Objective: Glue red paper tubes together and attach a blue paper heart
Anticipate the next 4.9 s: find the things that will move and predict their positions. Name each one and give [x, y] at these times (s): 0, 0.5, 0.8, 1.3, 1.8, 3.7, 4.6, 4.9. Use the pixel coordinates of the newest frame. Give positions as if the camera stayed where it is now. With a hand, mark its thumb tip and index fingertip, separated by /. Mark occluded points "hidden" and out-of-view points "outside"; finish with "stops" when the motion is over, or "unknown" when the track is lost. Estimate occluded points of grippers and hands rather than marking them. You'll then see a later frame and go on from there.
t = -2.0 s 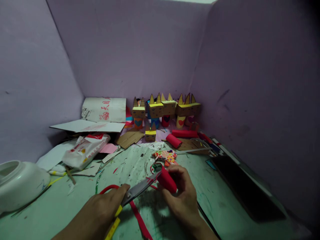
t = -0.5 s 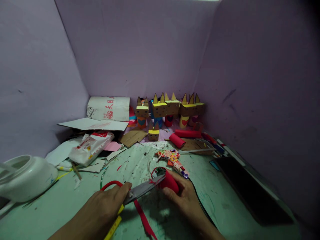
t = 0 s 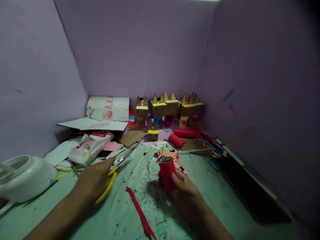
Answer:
red and yellow scissors: [113, 169] [112, 162] [107, 165] stops
short red paper tube: [168, 174] [172, 169] [160, 177] [164, 180] [164, 180] [156, 185] stops
short red paper tube: [176, 141] [176, 141] [176, 141] [176, 141] [176, 141] [170, 185] stops
left hand: [111, 171]/[115, 165] [110, 167]/[113, 157] [149, 179]/[147, 155] [164, 188]/[161, 174] [166, 193]/[166, 174] [156, 196]/[160, 188] [156, 193]/[157, 191] [156, 193]/[157, 192]
right hand: [171, 173]/[162, 170] [175, 174]/[167, 164] [160, 186]/[164, 154] [161, 189]/[171, 161] [155, 195]/[165, 157] [171, 198]/[166, 177] [170, 193]/[165, 180] [170, 193]/[165, 180]

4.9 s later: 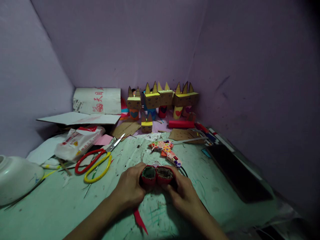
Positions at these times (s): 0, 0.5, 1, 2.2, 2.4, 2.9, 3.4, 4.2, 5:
short red paper tube: [149, 176] [144, 168] [144, 171] [143, 172] [143, 167] [123, 151] [125, 150] [108, 135] [123, 129]
short red paper tube: [165, 176] [157, 167] [158, 170] [161, 171] [178, 159] [183, 125] [164, 125] [161, 124] [161, 124]
red paper strip: [140, 221] [140, 221] [140, 221] [140, 221] [140, 221] [140, 221] [140, 221] outside hidden
left hand: [150, 184]/[151, 183] [150, 180]/[152, 157] [151, 177]/[152, 164] [149, 181]/[154, 162] [149, 174]/[152, 159] [126, 149]/[120, 144] [132, 151]/[125, 148] [118, 139]/[109, 133] [131, 134]/[125, 125]
right hand: [164, 183]/[158, 171] [159, 169]/[152, 159] [158, 175]/[151, 163] [162, 175]/[158, 161] [178, 161]/[176, 150] [181, 126]/[180, 118] [166, 127]/[164, 120] outside outside/[104, 221]

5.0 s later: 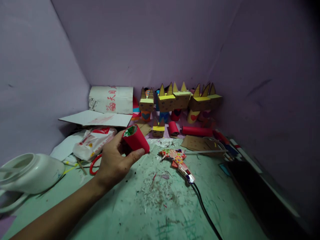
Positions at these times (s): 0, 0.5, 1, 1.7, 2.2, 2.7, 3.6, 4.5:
short red paper tube: [136, 141] [145, 141] [139, 140] [140, 148] [142, 149] [152, 160] [154, 162] [153, 159]
colorful patterned glue gun: [177, 161] [177, 161] [177, 161] [183, 149] [187, 145] stops
left hand: [144, 148]/[137, 135] [154, 149]/[147, 131] [147, 145]/[138, 141] [146, 153]/[138, 149] [147, 153]/[141, 150] [153, 168]/[156, 154] [149, 169]/[154, 163] [143, 164]/[152, 153]

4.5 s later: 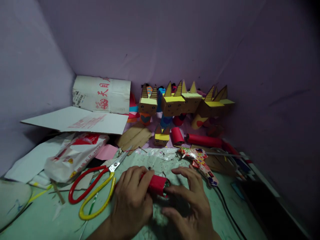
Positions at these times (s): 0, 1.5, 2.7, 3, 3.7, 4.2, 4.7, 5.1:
short red paper tube: [158, 185] [157, 184] [154, 178] [153, 177] [155, 183] [157, 192] [162, 192] [158, 188]
left hand: [144, 188]/[155, 174] [152, 175]/[153, 174] unknown
right hand: [164, 205]/[166, 190] [178, 180]/[168, 194] [232, 166]/[242, 188] [180, 164]/[172, 172] [164, 181]/[164, 191] [168, 180]/[164, 181] [155, 206]/[157, 183] [195, 156]/[191, 150]

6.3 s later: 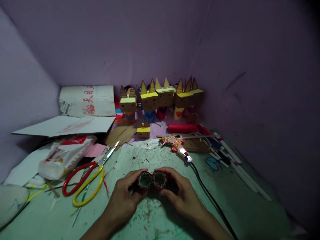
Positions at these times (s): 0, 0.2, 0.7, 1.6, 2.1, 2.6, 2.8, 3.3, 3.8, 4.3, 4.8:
short red paper tube: [145, 181] [144, 181] [147, 171] [151, 172] [152, 172] [147, 171] [138, 170] [113, 158] [128, 171] [141, 173] [135, 168]
short red paper tube: [159, 179] [159, 181] [162, 171] [164, 170] [164, 170] [160, 167] [152, 167] [133, 156] [107, 147] stops
left hand: [149, 187]/[151, 174] [149, 187]/[151, 173] [152, 181]/[150, 166] [156, 181]/[155, 168] [157, 181]/[157, 172] [152, 173]/[151, 160] [142, 166]/[145, 163] [119, 157]/[118, 148] [131, 167]/[128, 153] [142, 176]/[141, 158] [130, 168]/[135, 150]
right hand: [160, 190]/[157, 173] [160, 192]/[158, 174] [162, 184]/[161, 164] [165, 181]/[164, 165] [165, 182]/[164, 165] [160, 169]/[156, 170] [149, 163]/[151, 175] [130, 152]/[130, 160] [188, 126]/[180, 122] [183, 128]/[175, 126] [149, 154]/[146, 144]

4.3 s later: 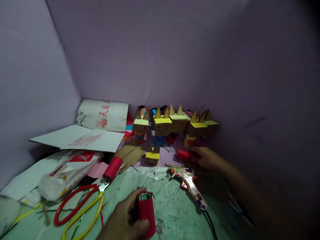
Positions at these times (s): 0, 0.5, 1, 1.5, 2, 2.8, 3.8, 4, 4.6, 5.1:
short red paper tube: [146, 213] [141, 206] [153, 212] [148, 202] [149, 206] [153, 215] [153, 217] [149, 214] [146, 208] [147, 205]
short red paper tube: [113, 169] [113, 169] [113, 169] [121, 171] [135, 184] [121, 177] stops
blue paper heart: [232, 217] [232, 217] [232, 217] [232, 217] [232, 217] [232, 217] [232, 217] [233, 213] [165, 200] [156, 204]
left hand: [148, 220]/[147, 190] [137, 208]/[142, 179] [124, 188]/[123, 171] [116, 176]/[120, 169] [130, 192]/[135, 187] [150, 226]/[148, 207] [156, 227]/[154, 216] [154, 224]/[154, 210] [152, 220]/[153, 205] [154, 220]/[151, 195]
right hand: [195, 159]/[186, 154] [160, 194]/[156, 175] [146, 203]/[153, 180] [146, 217]/[151, 181] unknown

